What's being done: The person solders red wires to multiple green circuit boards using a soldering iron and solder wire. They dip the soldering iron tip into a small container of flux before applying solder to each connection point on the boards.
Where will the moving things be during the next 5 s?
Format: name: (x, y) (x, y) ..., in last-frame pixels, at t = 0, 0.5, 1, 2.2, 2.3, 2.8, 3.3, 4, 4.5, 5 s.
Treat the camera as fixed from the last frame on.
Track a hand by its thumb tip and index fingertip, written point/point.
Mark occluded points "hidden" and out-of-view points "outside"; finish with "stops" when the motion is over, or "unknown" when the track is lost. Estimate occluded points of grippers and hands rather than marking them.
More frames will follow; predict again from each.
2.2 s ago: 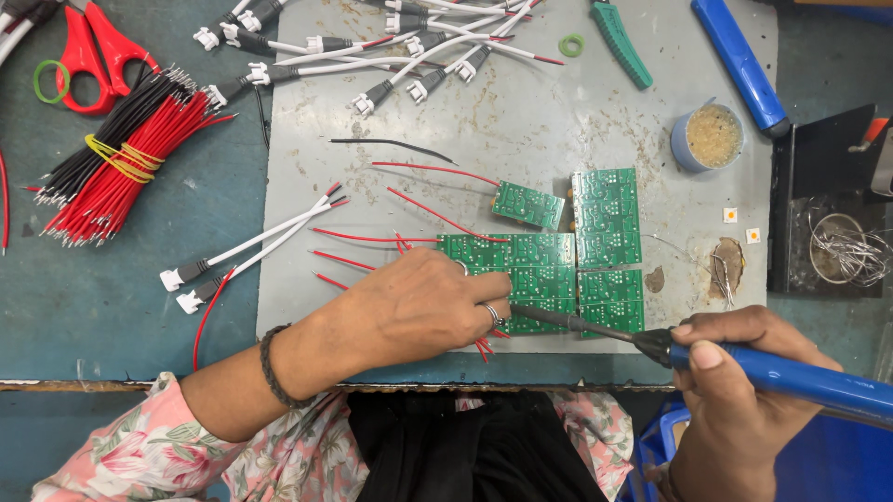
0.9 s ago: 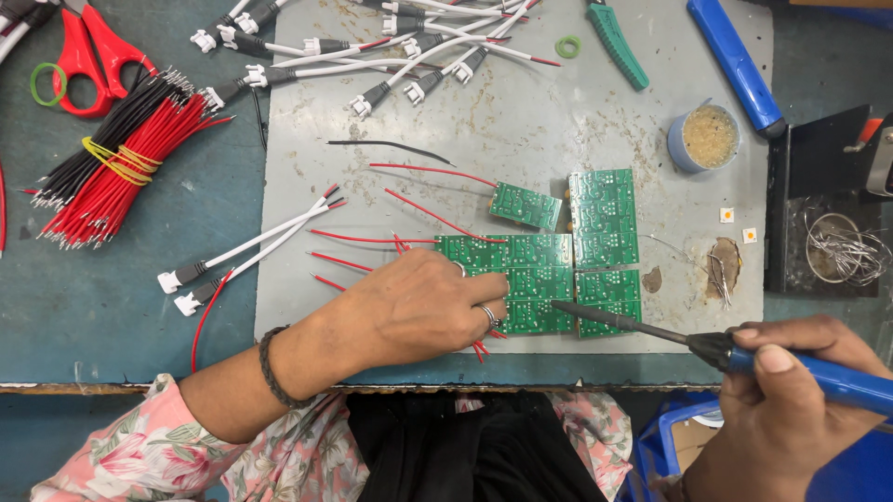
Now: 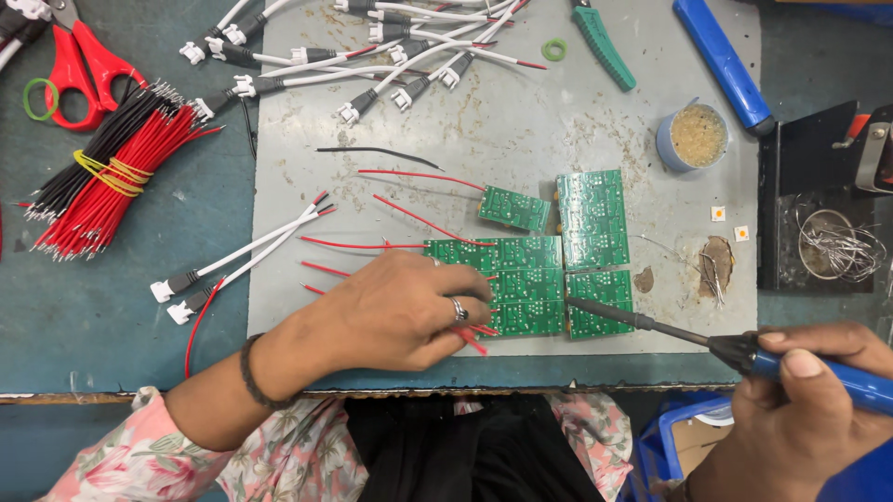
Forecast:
blue soldering iron: (774, 365) (727, 369) (705, 358) (713, 358) (712, 358) (720, 361) (739, 360) (751, 359) (773, 380) (864, 309)
small bunch of red wires: (467, 333) (467, 330) (473, 342) (468, 346) (468, 347) (468, 347) (468, 345) (465, 343) (465, 324) (526, 197)
red wire: (493, 310) (489, 312) hidden hidden hidden hidden hidden hidden hidden (421, 322)
left hand: (461, 340)/(477, 324) (458, 333)/(469, 314) (467, 330)/(459, 319) (483, 327)/(454, 322) (481, 327)/(459, 321) (481, 325)/(458, 320) (480, 326)/(449, 321) (462, 324)/(472, 315) (456, 342)/(482, 327) (533, 214)/(551, 184)
right hand: (782, 359)/(781, 365) (719, 351)/(705, 348) (688, 339)/(679, 336) (694, 343)/(687, 339) (691, 340)/(683, 335) (700, 340)/(695, 338) (735, 345)/(727, 344) (756, 348)/(753, 355) (774, 368)/(792, 381) outside/(886, 302)

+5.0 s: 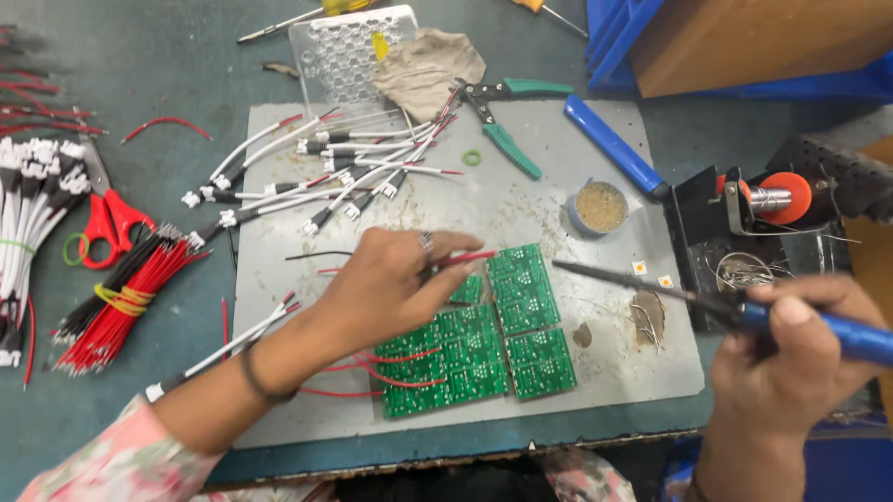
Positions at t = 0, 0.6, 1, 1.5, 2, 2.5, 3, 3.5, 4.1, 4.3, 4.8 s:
blue soldering iron: (760, 318) (693, 245) (677, 258) (670, 267) (665, 270) (671, 271) (662, 276) (675, 274) (661, 280) (660, 276) (705, 264)
small bunch of red wires: (455, 259) (481, 255) stops
right hand: (788, 308)/(779, 309) (702, 226)/(687, 235) (671, 239)/(659, 249) (658, 246)/(652, 250) (647, 249)/(642, 256) (661, 249)/(652, 254) (647, 254)/(640, 260) (660, 252)/(655, 253) (645, 260)/(640, 257) (641, 256)/(638, 254) (712, 247)/(700, 249)

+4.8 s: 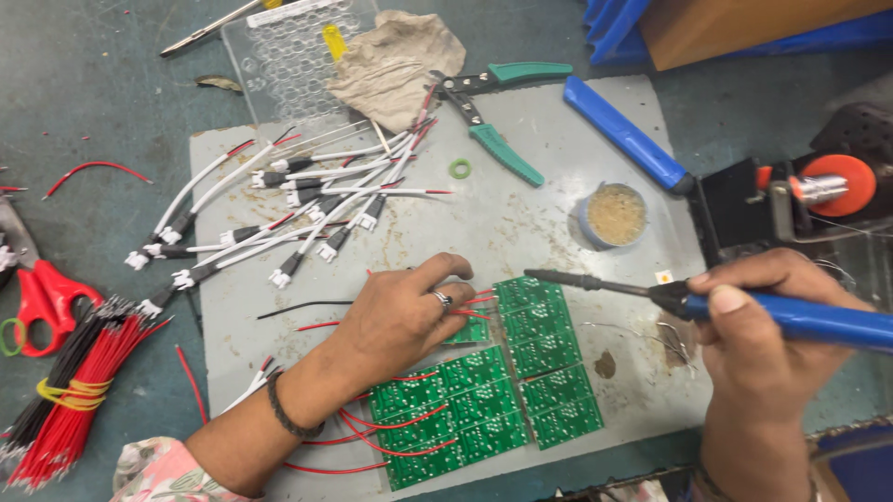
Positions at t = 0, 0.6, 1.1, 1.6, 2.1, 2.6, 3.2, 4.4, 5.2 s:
blue soldering iron: (726, 307) outside outside outside outside (730, 283) (683, 276) (699, 259) (695, 259)
small bunch of red wires: (466, 311) (461, 293) (461, 295) (462, 298) (462, 298) (458, 299) (456, 296) (466, 297) (467, 298)
left hand: (462, 321)/(464, 300) (465, 309)/(473, 285) (466, 312)/(475, 284) (469, 312)/(476, 287) (472, 310)/(478, 287) (460, 310)/(465, 291) (469, 304)/(459, 292) (471, 303)/(468, 285) (474, 303)/(471, 285)
right hand: (733, 289)/(717, 285) outside outside outside outside (715, 272)/(704, 274) (640, 256)/(633, 256) (657, 238)/(646, 240) (654, 241)/(646, 242)

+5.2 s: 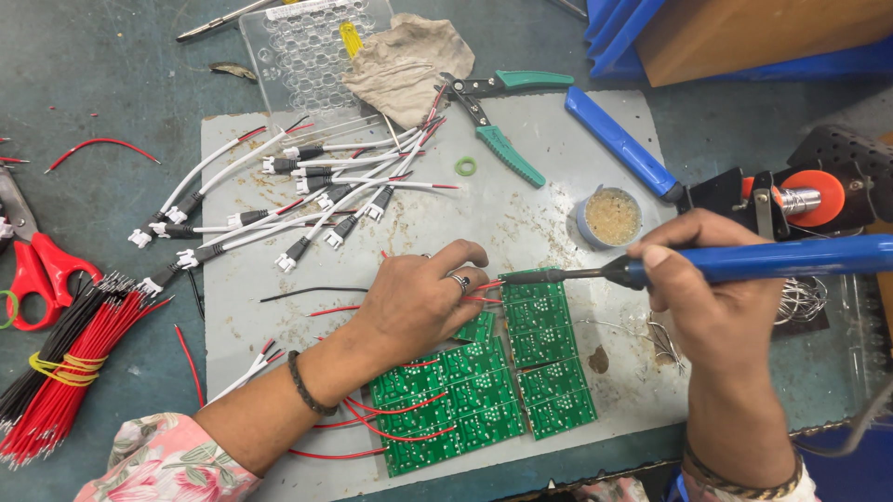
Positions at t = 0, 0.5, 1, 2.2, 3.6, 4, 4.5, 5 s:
blue soldering iron: (695, 266) (700, 266) (891, 385) outside (726, 306) (715, 317) (702, 323) (708, 316)
small bunch of red wires: (474, 298) (475, 298) (480, 292) (465, 289) (466, 338) (473, 327) (476, 335) (474, 341)
red wire: (488, 284) (489, 285) (490, 279) (473, 278) (406, 268) stops
left hand: (481, 304)/(479, 286) (484, 306)/(480, 288) (479, 303)/(484, 281) (478, 300)/(483, 279) (465, 343)/(458, 332) (474, 335)/(476, 325) (481, 344)/(488, 334) (485, 351)/(477, 333)
right hand: (657, 248)/(649, 250) (672, 247)/(664, 254) outside/(878, 373) outside (759, 301)/(741, 305) (733, 301)/(712, 308) (702, 305)/(683, 308) (729, 303)/(722, 307)

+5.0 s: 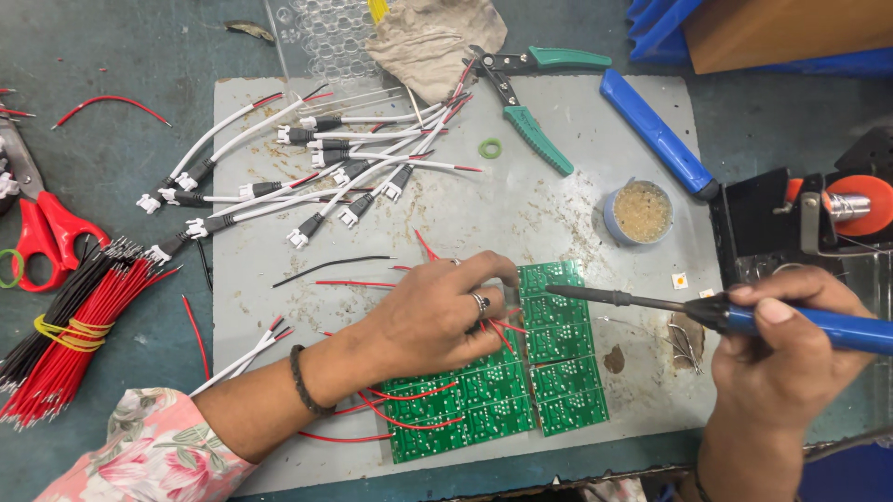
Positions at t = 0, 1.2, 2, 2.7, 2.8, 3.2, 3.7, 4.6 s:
blue soldering iron: (746, 318) (746, 327) (731, 327) (727, 332) (727, 333) (731, 334) (723, 337) (737, 333)
right hand: (773, 306)/(764, 310) (788, 321)/(754, 321) (745, 313)/(721, 308) (730, 321)/(711, 314) (729, 322)/(709, 316) (734, 321)/(714, 317) (717, 322)/(700, 317) (745, 320)/(730, 307)

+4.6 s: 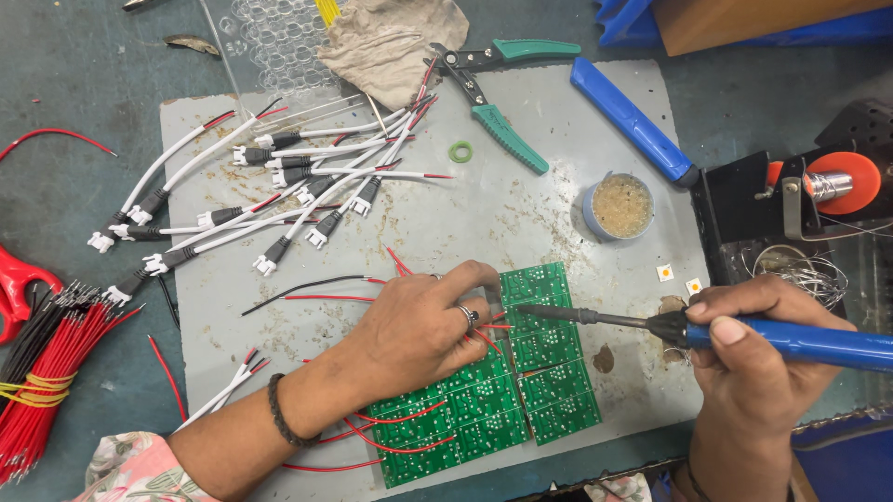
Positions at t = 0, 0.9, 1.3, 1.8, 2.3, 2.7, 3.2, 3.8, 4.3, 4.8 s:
blue soldering iron: (719, 335) (739, 311) (747, 301) (750, 298) (751, 292) (766, 361) (733, 383) (715, 382) (707, 391) (741, 409)
small bunch of red wires: (481, 329) (477, 328) (474, 325) (486, 321) (484, 373) (489, 371) (484, 368) (488, 366) stops
left hand: (482, 343)/(482, 323) (483, 340)/(486, 324) (477, 339)/(481, 327) (486, 333)/(496, 328) (491, 375)/(497, 364) (489, 381)/(486, 359) (488, 375)/(481, 358) stops
right hand: (726, 321)/(711, 307) (749, 293)/(722, 296) (761, 286)/(731, 288) (774, 283)/(743, 284) (785, 280)/(755, 280) (813, 354)/(789, 376) (762, 376)/(731, 368) (704, 365)/(694, 350) (684, 367)/(681, 361) (753, 397)/(743, 376)

